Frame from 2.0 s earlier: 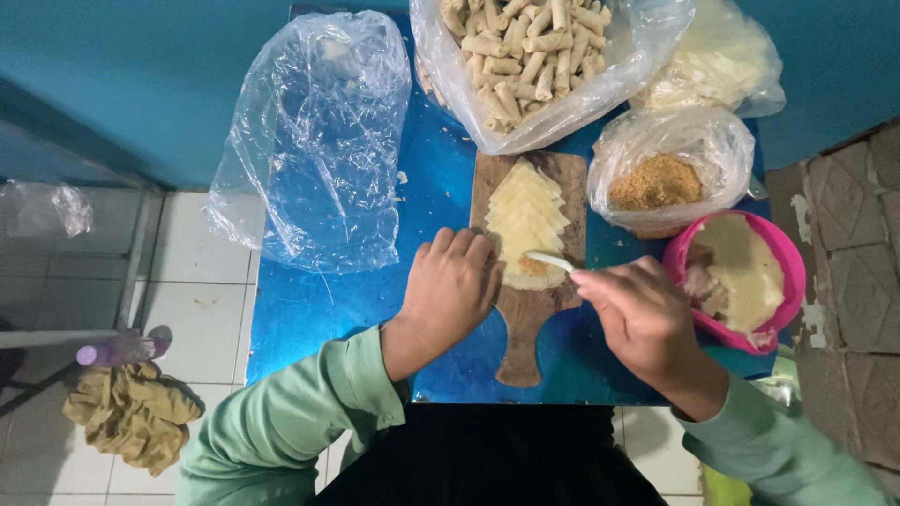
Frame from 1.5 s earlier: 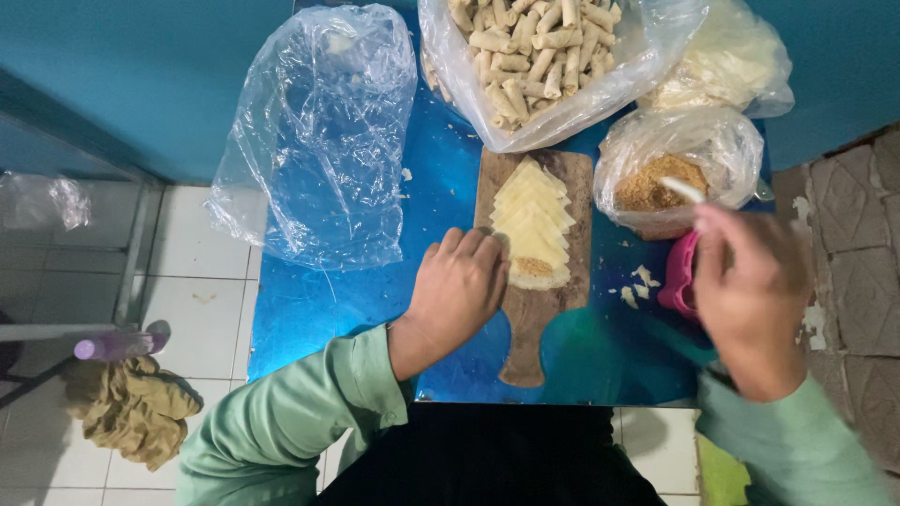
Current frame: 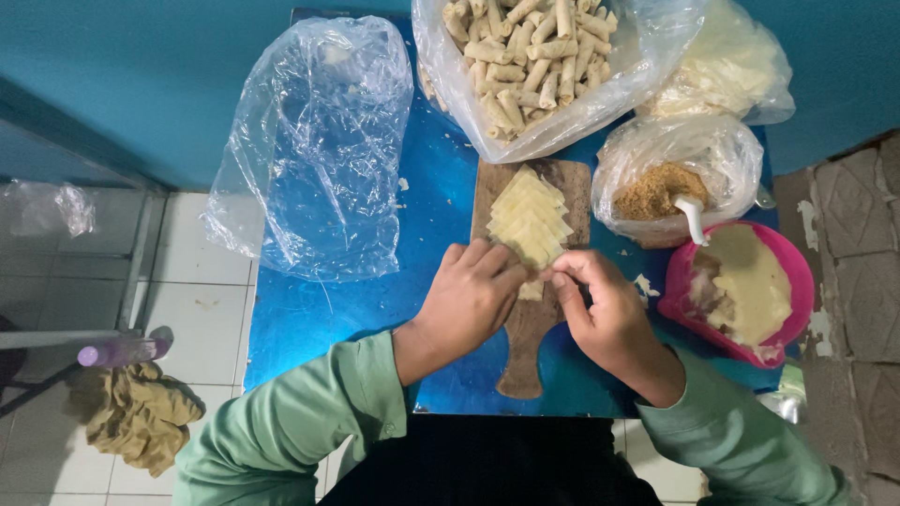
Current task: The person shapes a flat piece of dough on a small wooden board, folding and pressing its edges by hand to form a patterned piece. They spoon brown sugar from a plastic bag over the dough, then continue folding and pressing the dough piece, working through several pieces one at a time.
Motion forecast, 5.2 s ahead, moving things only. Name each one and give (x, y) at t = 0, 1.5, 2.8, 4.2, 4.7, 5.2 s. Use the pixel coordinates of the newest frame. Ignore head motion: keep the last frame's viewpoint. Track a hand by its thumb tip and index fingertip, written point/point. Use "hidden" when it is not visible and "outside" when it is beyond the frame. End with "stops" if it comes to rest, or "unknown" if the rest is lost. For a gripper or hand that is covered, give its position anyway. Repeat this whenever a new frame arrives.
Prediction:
thin dough piece: (536, 277) (537, 269) (531, 266) (533, 269) (523, 259) (526, 258)
left hand: (513, 288)/(520, 276) (521, 278)/(524, 257) (504, 277)/(524, 256) (521, 269)/(521, 256) (510, 261)/(512, 249) (507, 264)/(516, 252)
right hand: (555, 275)/(556, 267) (544, 284)/(539, 259) (525, 269)/(540, 259) (542, 262)/(544, 258) stops

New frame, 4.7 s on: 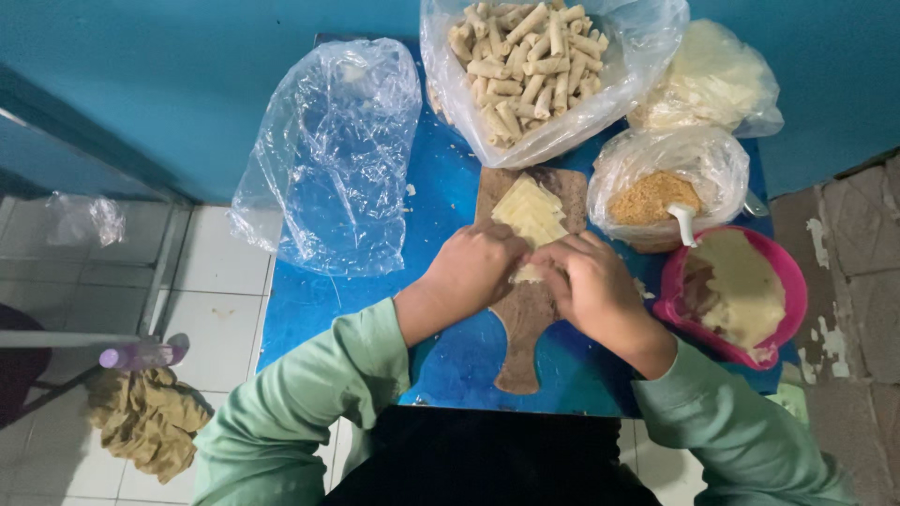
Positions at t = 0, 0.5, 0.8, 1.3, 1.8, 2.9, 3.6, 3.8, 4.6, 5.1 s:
white plastic spoon: (683, 222) (683, 222) (683, 222) (683, 222) (683, 222) (688, 210) (707, 191) (710, 184) (655, 218) (568, 247)
left hand: (515, 271)/(516, 259) (512, 273)/(520, 261) (506, 275)/(515, 263) (514, 265)/(522, 252) (513, 255)/(502, 225) (517, 247)/(508, 230) (512, 248)/(502, 229) (512, 247)/(504, 230) (506, 252)/(498, 238) (507, 261)/(495, 251)
right hand: (541, 267)/(538, 259) (539, 270)/(542, 265) (535, 273)/(541, 263) (537, 260)/(539, 251) (548, 252)/(537, 236) (672, 228)/(704, 192) (721, 186)/(717, 184) (732, 178)/(728, 172) (716, 211)/(699, 208) (606, 245)/(598, 236)

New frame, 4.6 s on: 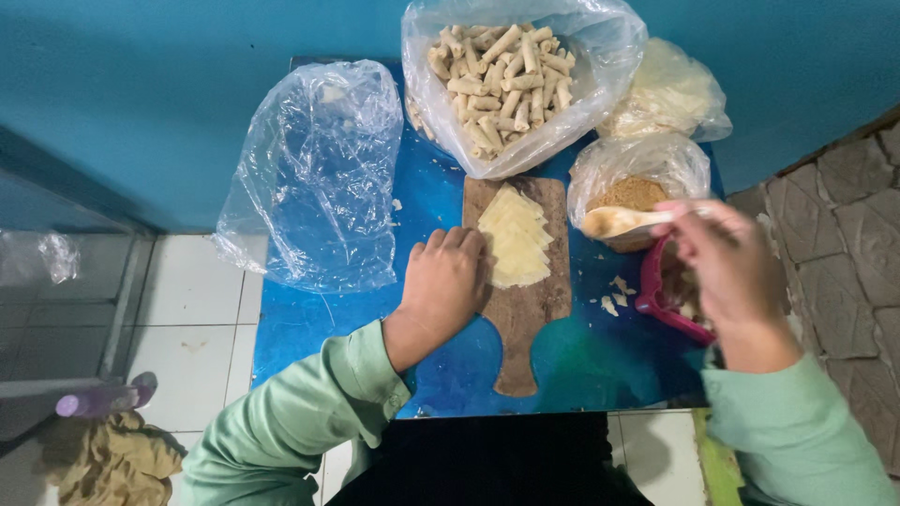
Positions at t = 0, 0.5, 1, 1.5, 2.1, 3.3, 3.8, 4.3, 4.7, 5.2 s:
white plastic spoon: (626, 221) (548, 252) (569, 246) (656, 200) (645, 218) stops
thin dough piece: (519, 261) (519, 261) (519, 261) (525, 263) (523, 270) (521, 280) (522, 272) (517, 271) (514, 266) (516, 261)
left hand: (489, 261)/(480, 249) (489, 270)/(477, 262) (503, 267)/(492, 256) (505, 263)/(501, 252) (508, 276)/(515, 254) (502, 304)/(506, 287) (510, 288)/(509, 278) (501, 291)/(507, 273) (496, 272)/(495, 266) (492, 287)/(502, 266)
right hand: (679, 211)/(664, 209) (583, 249)/(575, 241) (619, 238)/(603, 235) (670, 218)/(672, 195) (537, 289)/(546, 280) (532, 307)/(525, 287) (529, 287)/(535, 283) (525, 288)/(521, 274) (522, 271)/(521, 264) (522, 268)/(523, 260)

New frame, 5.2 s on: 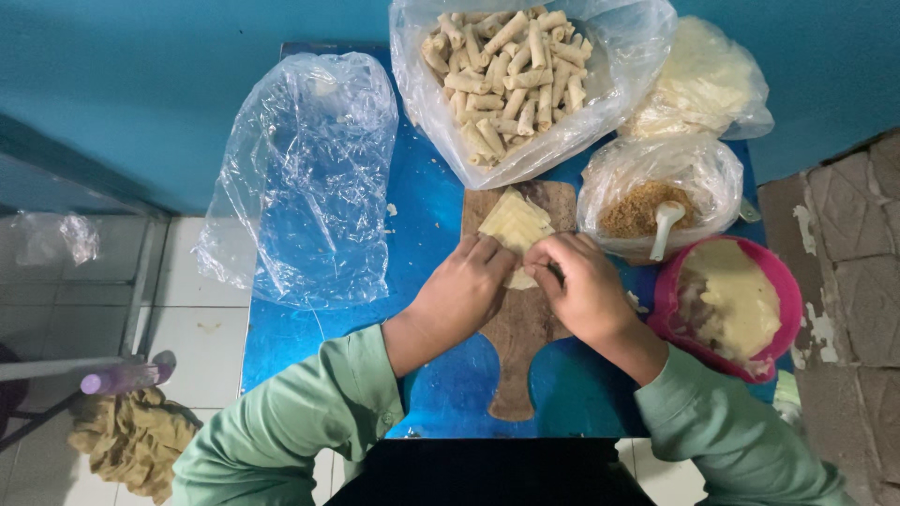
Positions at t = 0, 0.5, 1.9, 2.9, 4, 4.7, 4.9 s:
white plastic spoon: (665, 226) (665, 226) (665, 226) (654, 204) (682, 183) (559, 271) (538, 281)
stack of thin dough sheets: (516, 222) (516, 222) (516, 222) (516, 222) (557, 241) (510, 269) (508, 267)
thin dough piece: hidden hidden (519, 244) (519, 244) hidden (516, 284) (513, 286)
left hand: (498, 286)/(509, 266) (502, 275)/(509, 259) (496, 233)/(478, 213) (485, 205)/(476, 191) (540, 204)/(536, 184) (488, 251)/(482, 244) (477, 255)/(471, 249)
right hand: (530, 268)/(531, 259) (533, 271)/(530, 261) (546, 213)/(538, 198) (623, 252)/(625, 221) (734, 163)/(719, 161) (610, 252)/(592, 250) (588, 271)/(576, 263)

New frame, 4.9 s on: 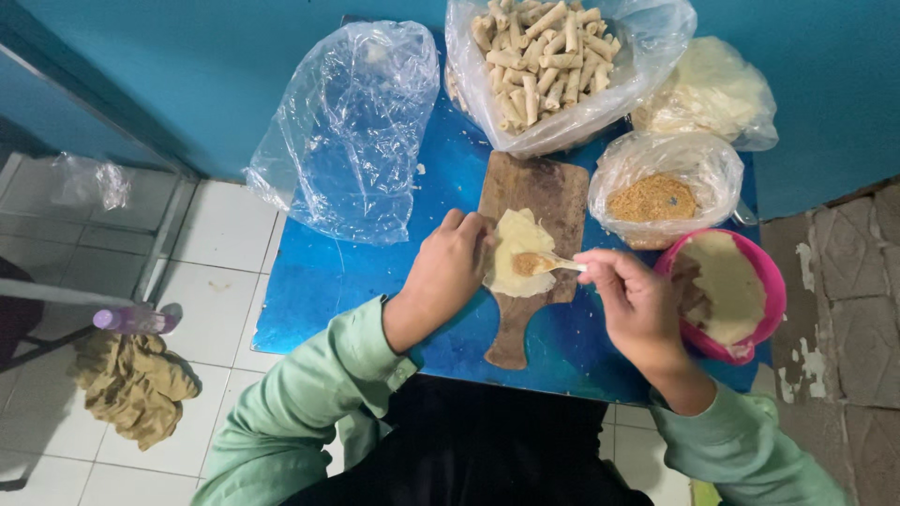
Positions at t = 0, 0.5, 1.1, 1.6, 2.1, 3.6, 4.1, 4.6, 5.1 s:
white plastic spoon: (546, 263) (592, 251) (629, 237) (672, 222) stops
thin dough piece: (520, 270) (520, 270) (530, 275) (531, 278) (534, 295) (522, 301) (520, 285) (517, 276) (511, 255)
left hand: (490, 237)/(485, 231) (492, 278)/(483, 269) (509, 275)/(501, 263) (509, 292)/(518, 262) (509, 306)/(524, 281) (507, 305)/(506, 293) (508, 297)/(510, 282) (509, 285)/(507, 276) (499, 283)/(496, 253)
right hand: (593, 264)/(583, 256) (656, 246)/(638, 244) (642, 239)/(651, 223) (550, 288)/(551, 283) (551, 291)/(563, 272) (529, 296)/(531, 288) (533, 288)/(525, 276) (533, 285)/(522, 270) (530, 273)/(521, 251)

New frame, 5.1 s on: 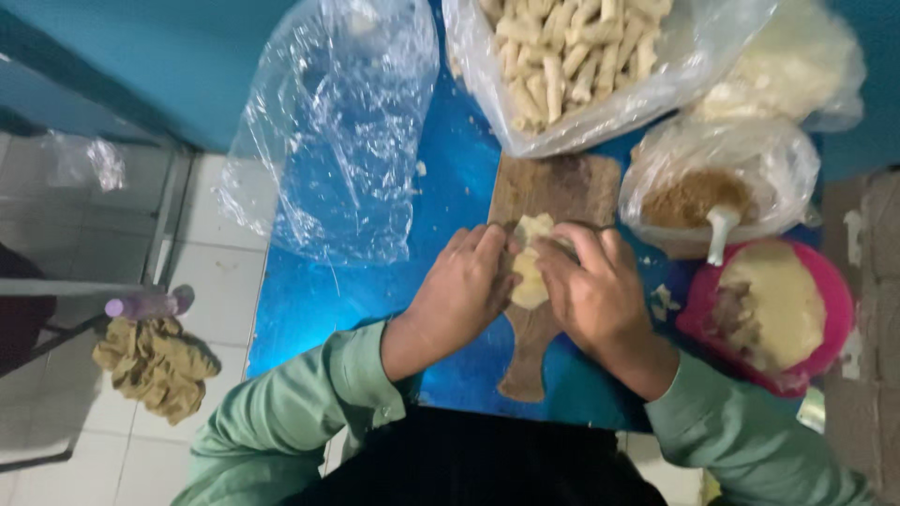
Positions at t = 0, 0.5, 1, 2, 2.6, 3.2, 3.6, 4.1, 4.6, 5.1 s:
thin dough piece: (526, 246) (544, 236) hidden hidden (595, 187) (598, 224) (599, 223) (613, 219) (606, 185) (602, 189)
left hand: (512, 279)/(510, 246) (538, 261)/(540, 225) (520, 86)/(531, 57) (535, 39)/(523, 36) (594, 183)/(595, 142) (603, 224)/(620, 182) (605, 220)/(615, 172) (606, 222)/(617, 166) (599, 196)/(614, 133) (608, 189)/(628, 130)
right hand: (547, 268)/(538, 244) (551, 249)/(547, 243) (544, 248)/(534, 226) (543, 263)/(547, 224) (603, 228)/(624, 209) (618, 232)/(617, 232) (610, 232)/(613, 239) (612, 233)/(615, 238) (605, 234)/(608, 229) (611, 243)/(610, 231)

